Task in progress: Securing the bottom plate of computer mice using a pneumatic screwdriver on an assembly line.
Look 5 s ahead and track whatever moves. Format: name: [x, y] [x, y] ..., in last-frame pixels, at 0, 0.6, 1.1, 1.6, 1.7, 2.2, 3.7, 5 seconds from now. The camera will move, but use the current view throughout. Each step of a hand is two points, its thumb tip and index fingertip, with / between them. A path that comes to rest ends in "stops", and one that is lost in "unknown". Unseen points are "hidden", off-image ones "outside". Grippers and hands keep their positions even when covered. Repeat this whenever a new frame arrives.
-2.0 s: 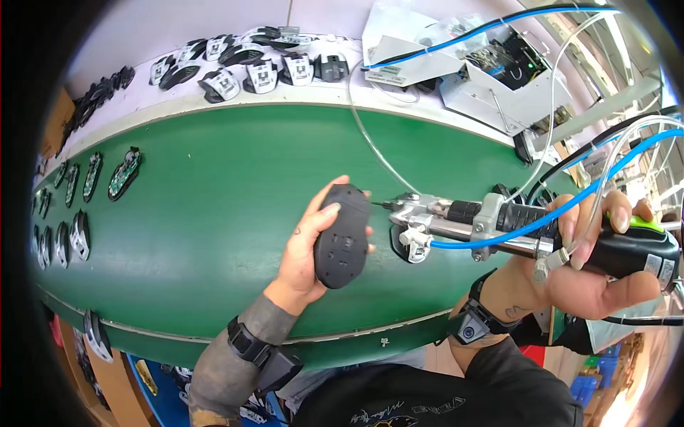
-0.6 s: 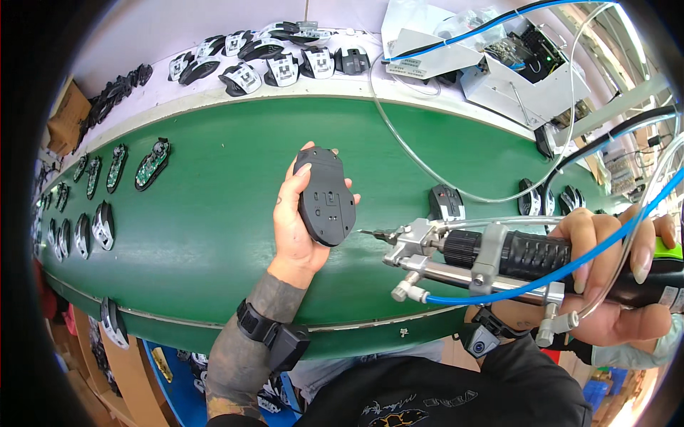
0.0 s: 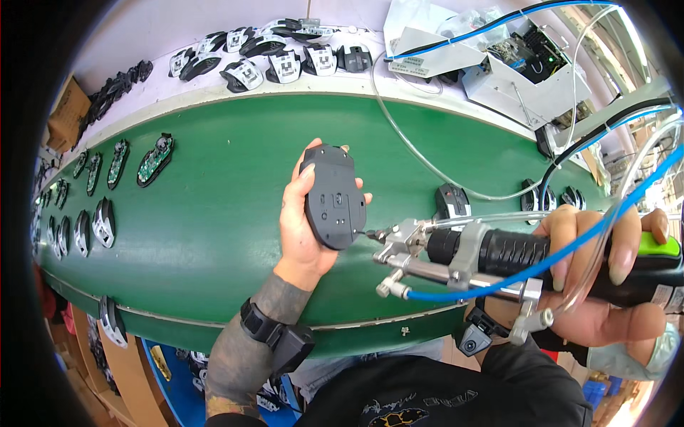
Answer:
pneumatic screwdriver: [513, 254] [522, 273] [509, 249] [536, 232] [526, 228] [542, 240] [587, 240] [560, 223]
black and white mouse: [332, 197] [357, 204] [415, 226] stops
black and white mouse shell: [112, 321] [112, 321] [112, 321] [106, 297] [110, 253] [169, 143] [242, 140] [377, 223]
black mouse base with circuit board: [155, 159] [155, 159] [155, 159] [155, 159] [155, 159] [155, 159] [247, 144] [378, 224]
left hand: [308, 169]/[322, 142] [340, 178]/[348, 152] [363, 212]/[340, 171] [121, 283]/[98, 282] [134, 253]/[107, 239] [188, 160]/[176, 128] [250, 112]/[245, 105] [368, 196]/[385, 172]
right hand: [645, 354]/[667, 220] [648, 355]/[669, 247] [665, 287]/[654, 177] [662, 281]/[663, 185] [660, 281]/[663, 183] [659, 292]/[673, 187] [662, 294]/[657, 194] [669, 316]/[682, 206]

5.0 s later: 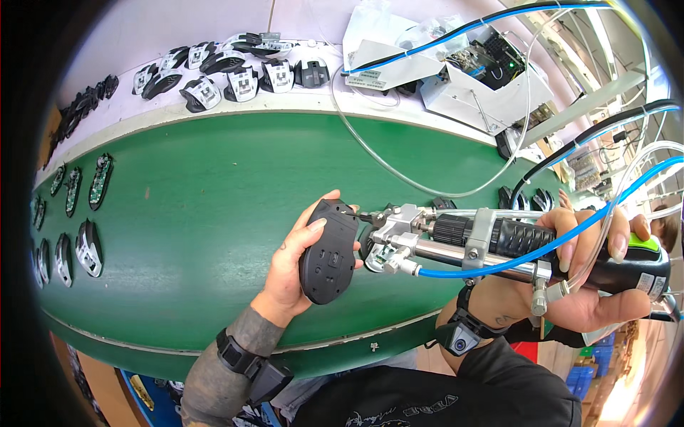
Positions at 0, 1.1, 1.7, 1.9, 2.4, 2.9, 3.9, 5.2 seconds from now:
pneumatic screwdriver: [515, 239] [510, 226] [520, 234] [502, 267] [483, 283] [518, 292] [522, 277] [560, 278]
black and white mouse shell: [326, 252] [310, 240] [287, 223] [276, 219] [278, 226] [282, 231] [379, 240] [379, 240]
black mouse base with circuit board: [328, 252] [312, 241] [291, 224] [280, 219] [284, 225] [288, 230] [376, 246] [376, 246]
black and white mouse shell: [89, 248] [89, 248] [89, 248] [89, 248] [89, 248] [89, 248] [89, 248] [156, 177]
black mouse base with circuit board: [99, 180] [99, 180] [99, 180] [99, 180] [99, 180] [99, 180] [99, 180] [157, 186]
left hand: [319, 222]/[337, 194] [291, 210]/[317, 180] [275, 195]/[293, 170] [254, 188]/[274, 164] [252, 196]/[277, 162] [267, 197]/[283, 176] [276, 195]/[250, 164] [168, 170]/[163, 149]
right hand: [641, 320]/[652, 212] [637, 321]/[646, 201] [654, 307]/[652, 195] [646, 331]/[655, 227] [637, 353]/[654, 222] [655, 338]/[663, 248] [667, 294]/[664, 192] [659, 299]/[633, 188]

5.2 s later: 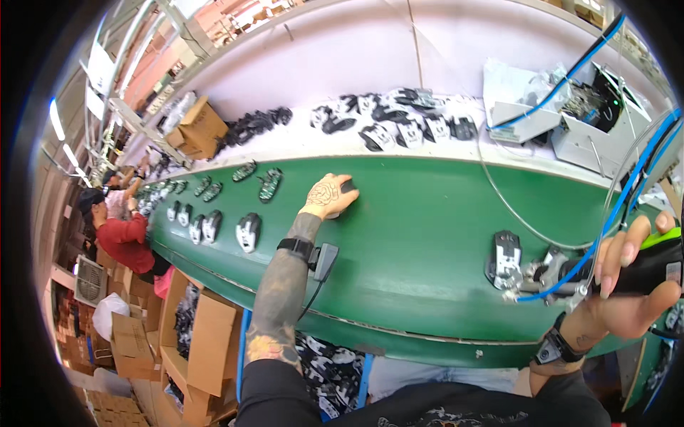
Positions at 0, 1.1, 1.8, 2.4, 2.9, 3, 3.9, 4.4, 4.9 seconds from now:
pneumatic screwdriver: [588, 272] [583, 249] [582, 243] [586, 246] [583, 251] [585, 262] [551, 263] [547, 279] [560, 290]
black and white mouse shell: [344, 192] [467, 258] [457, 248] [458, 249] [445, 238] [439, 233] [432, 229] [447, 241] [462, 235]
black mouse base with circuit board: [342, 199] [469, 259] [459, 251] [460, 251] [447, 240] [441, 235] [435, 230] [449, 241] [464, 238]
left hand: [353, 189]/[347, 173] [466, 244]/[483, 226] [449, 234]/[467, 214] [452, 238]/[471, 214] [441, 223]/[451, 204] [433, 216]/[443, 200] [424, 212]/[432, 197] [441, 223]/[452, 205] [477, 254]/[476, 221]

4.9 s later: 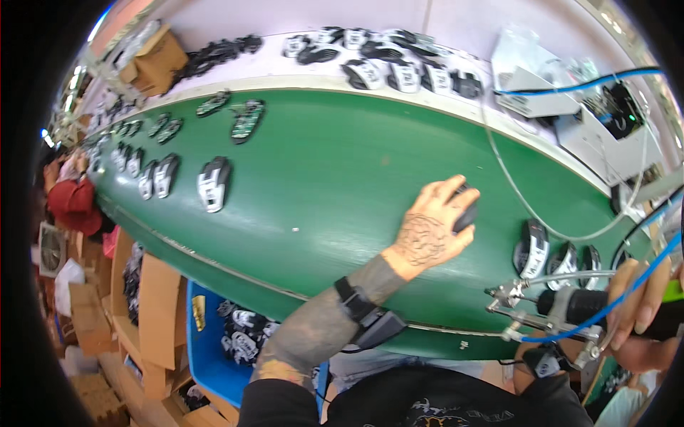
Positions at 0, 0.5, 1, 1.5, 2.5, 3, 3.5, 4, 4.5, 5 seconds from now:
pneumatic screwdriver: [588, 307] [605, 307] [614, 289] [617, 287] [607, 263] [608, 267] [607, 263] [613, 272] [613, 287] [622, 283]
black and white mouse shell: [462, 208] [506, 229] stops
black mouse base with circuit board: [464, 211] [505, 232] stops
black and white mouse shell: [214, 184] [214, 184] [239, 114] [275, 123] [480, 235] [472, 227] [467, 224] [439, 194] [412, 188] [430, 204]
black mouse base with circuit board: [247, 121] [247, 121] [247, 121] [277, 127] [479, 235] [473, 228] [470, 224] [441, 197] [412, 190] [430, 206]
left hand: [472, 230]/[476, 193] [423, 189]/[412, 157] [252, 118]/[238, 106] [282, 127]/[274, 109] [461, 216]/[473, 188] [456, 206]/[463, 180] [442, 202]/[462, 175] [442, 209]/[439, 172] [464, 240]/[474, 229] [450, 238]/[456, 198]

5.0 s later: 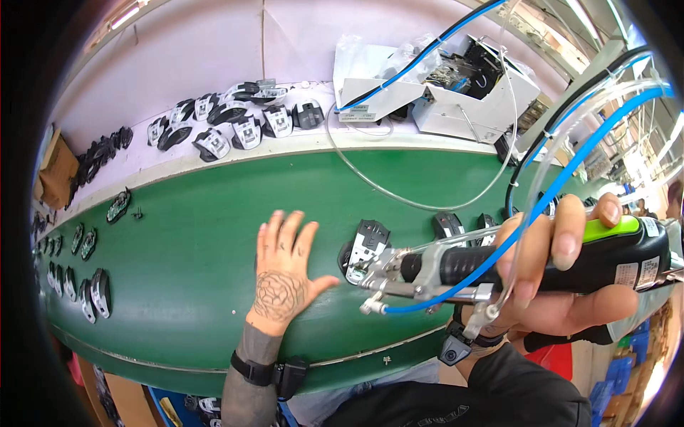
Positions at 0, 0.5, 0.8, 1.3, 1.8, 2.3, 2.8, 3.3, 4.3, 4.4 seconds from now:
pneumatic screwdriver: [486, 265] [485, 248] [484, 242] [486, 242] [493, 245] [464, 289] [474, 284] [459, 304] [530, 258] [532, 258]
black and white mouse shell: [288, 253] [309, 261] [313, 264] [314, 266] [305, 258] [291, 253] [286, 252] [304, 258] [331, 268] [331, 267]
black mouse base with circuit board: [289, 254] [311, 261] [315, 264] [316, 266] [307, 258] [293, 252] [288, 251] [305, 257] [331, 271] [331, 270]
left hand: [330, 271]/[317, 235] [292, 232]/[319, 216] [295, 239]/[320, 211] [298, 246]/[322, 213] [289, 237]/[304, 210] [271, 233]/[279, 200] [271, 229]/[279, 207] [289, 235]/[300, 209] [329, 243]/[324, 230] [328, 240]/[324, 227]
right hand: [628, 314]/[612, 191] [630, 318]/[625, 203] [632, 319]/[629, 195] [635, 319]/[631, 196] [639, 318]/[638, 193] [631, 336]/[621, 208] [635, 337]/[626, 203] [626, 357]/[625, 221] [665, 262]/[617, 158] [667, 262]/[618, 159]

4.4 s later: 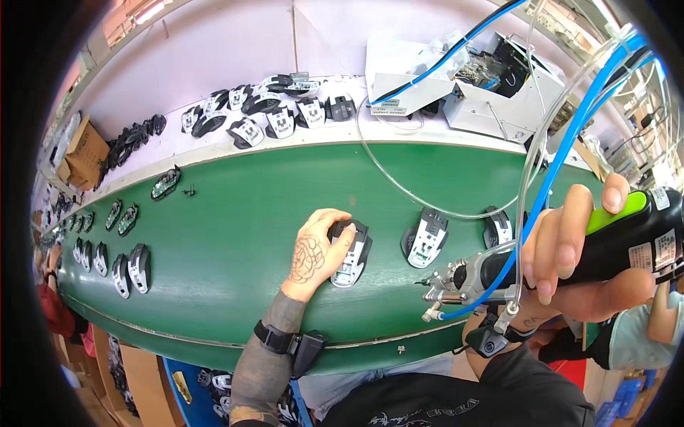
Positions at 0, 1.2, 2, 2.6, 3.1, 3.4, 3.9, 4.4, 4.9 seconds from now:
pneumatic screwdriver: [513, 265] hidden [549, 219] [539, 203] [550, 229] [549, 221] [547, 249] [536, 234] [533, 240]
black and white mouse shell: [349, 253] [386, 244] stops
black mouse base with circuit board: [349, 255] [386, 246] stops
black and white mouse shell: [139, 268] [139, 268] [139, 268] [139, 268] [139, 268] [139, 268] [149, 258] [175, 174] [176, 198]
left hand: [350, 227]/[347, 215] [415, 192]/[413, 187] [369, 154]/[364, 149] [361, 211]/[353, 208] [396, 353]/[399, 346] [388, 359]/[396, 349] [167, 257]/[142, 241] [183, 191]/[178, 157] [193, 212]/[175, 183]

